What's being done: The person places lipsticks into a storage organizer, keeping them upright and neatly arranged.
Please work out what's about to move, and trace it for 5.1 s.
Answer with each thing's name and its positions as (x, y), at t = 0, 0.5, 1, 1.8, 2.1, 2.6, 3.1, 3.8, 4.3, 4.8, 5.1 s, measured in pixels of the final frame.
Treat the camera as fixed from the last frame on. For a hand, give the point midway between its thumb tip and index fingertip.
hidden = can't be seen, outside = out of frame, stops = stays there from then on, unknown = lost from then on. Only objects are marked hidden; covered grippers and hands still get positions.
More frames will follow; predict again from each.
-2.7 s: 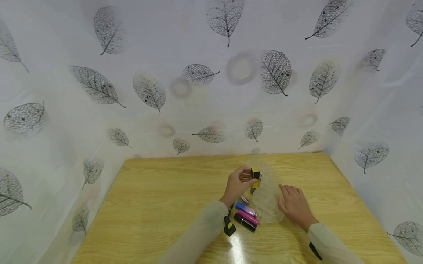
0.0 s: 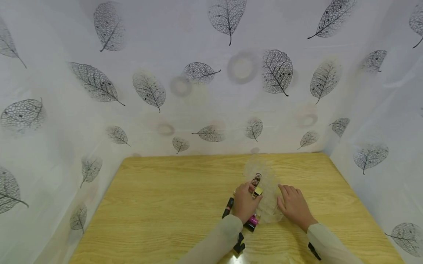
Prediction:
black lipstick with copper band: (228, 208) (228, 208) (228, 208) (229, 206) (230, 204) (227, 196) (233, 190) (235, 188) (241, 189) (244, 190) (243, 192)
left hand: (259, 194) (255, 195) (234, 197) (229, 206) (230, 208) (229, 196) (235, 189) (236, 187) (242, 187) (245, 188) (240, 189)

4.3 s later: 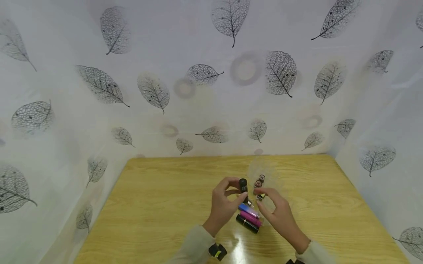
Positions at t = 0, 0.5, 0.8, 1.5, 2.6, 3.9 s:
black lipstick with copper band: (244, 190) (247, 191) (246, 193) (248, 194) (244, 196) (271, 172)
left hand: (245, 188) (248, 190) (243, 190) (250, 197) (247, 198) (273, 173)
right hand: (256, 196) (246, 200) (253, 196) (246, 186) (289, 201) (289, 202)

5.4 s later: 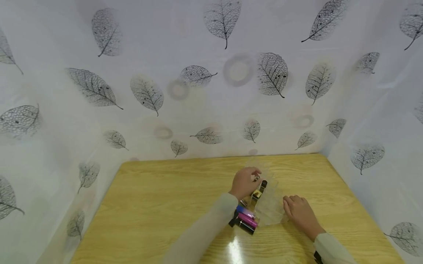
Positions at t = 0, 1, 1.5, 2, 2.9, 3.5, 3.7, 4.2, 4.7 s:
metallic rose-gold lipstick: (243, 202) (243, 202) (242, 201) (240, 199) (235, 186) (236, 182) (241, 182) (247, 187) (249, 189)
left hand: (262, 177) (237, 193) (240, 200) (238, 198) (238, 190) (241, 185) (245, 185) (252, 190) (247, 192)
right hand: (283, 202) (283, 202) (283, 202) (284, 202) (283, 203) (280, 193) (263, 190) (244, 197) (258, 187)

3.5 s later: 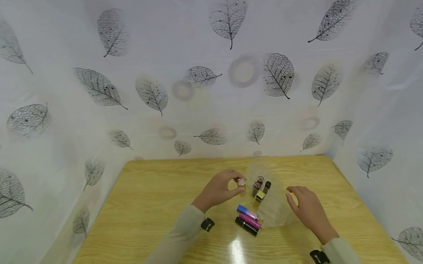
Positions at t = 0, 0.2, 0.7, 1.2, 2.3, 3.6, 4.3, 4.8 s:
metallic rose-gold lipstick: (241, 184) (246, 184) (252, 188) (254, 191) (253, 188) (264, 180) (266, 182) (266, 183)
left hand: (246, 186) (249, 187) (256, 192) (252, 194) (256, 191) (269, 180) (267, 184) (267, 186)
right hand: (284, 195) (268, 192) (248, 198) (263, 189) (280, 181) (287, 206) stops

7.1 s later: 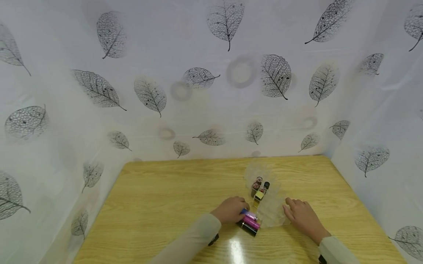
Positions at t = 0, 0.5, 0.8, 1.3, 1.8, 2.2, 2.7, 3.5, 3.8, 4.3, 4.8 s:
blue and pink gradient lipstick: (249, 214) (249, 214) (250, 215) (250, 216) (250, 216) (249, 213) (245, 206) (242, 186) (243, 183) (246, 180) (258, 180)
magenta lipstick: (251, 222) (251, 222) (251, 224) (247, 230) stops
glossy black lipstick with silver band: (247, 227) (247, 227) (247, 230) (241, 242) (239, 253) (234, 260) (235, 255) stops
left hand: (247, 214) (249, 214) (250, 216) (250, 218) (252, 220) (253, 218) (249, 209) (246, 182) (246, 179) (250, 176) (262, 176)

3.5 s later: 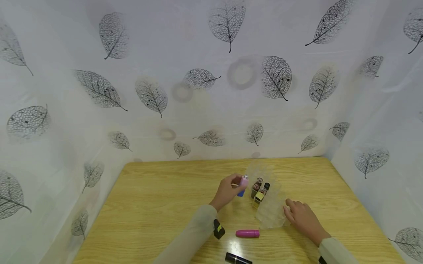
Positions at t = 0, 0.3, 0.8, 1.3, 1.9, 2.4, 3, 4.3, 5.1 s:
blue and pink gradient lipstick: (243, 186) (244, 183) (247, 180) (258, 181) (268, 174) (270, 174) (273, 176) (271, 179) (269, 182)
magenta lipstick: (248, 233) (248, 233) (248, 233) (248, 233) (251, 231) (251, 227) stops
glossy black lipstick with silver band: (239, 260) (239, 260) (239, 260) (239, 260) (245, 234) (245, 235) (242, 240) stops
left hand: (246, 183) (247, 180) (250, 176) (262, 176) (271, 170) (274, 170) (276, 173) (271, 176) (260, 206)

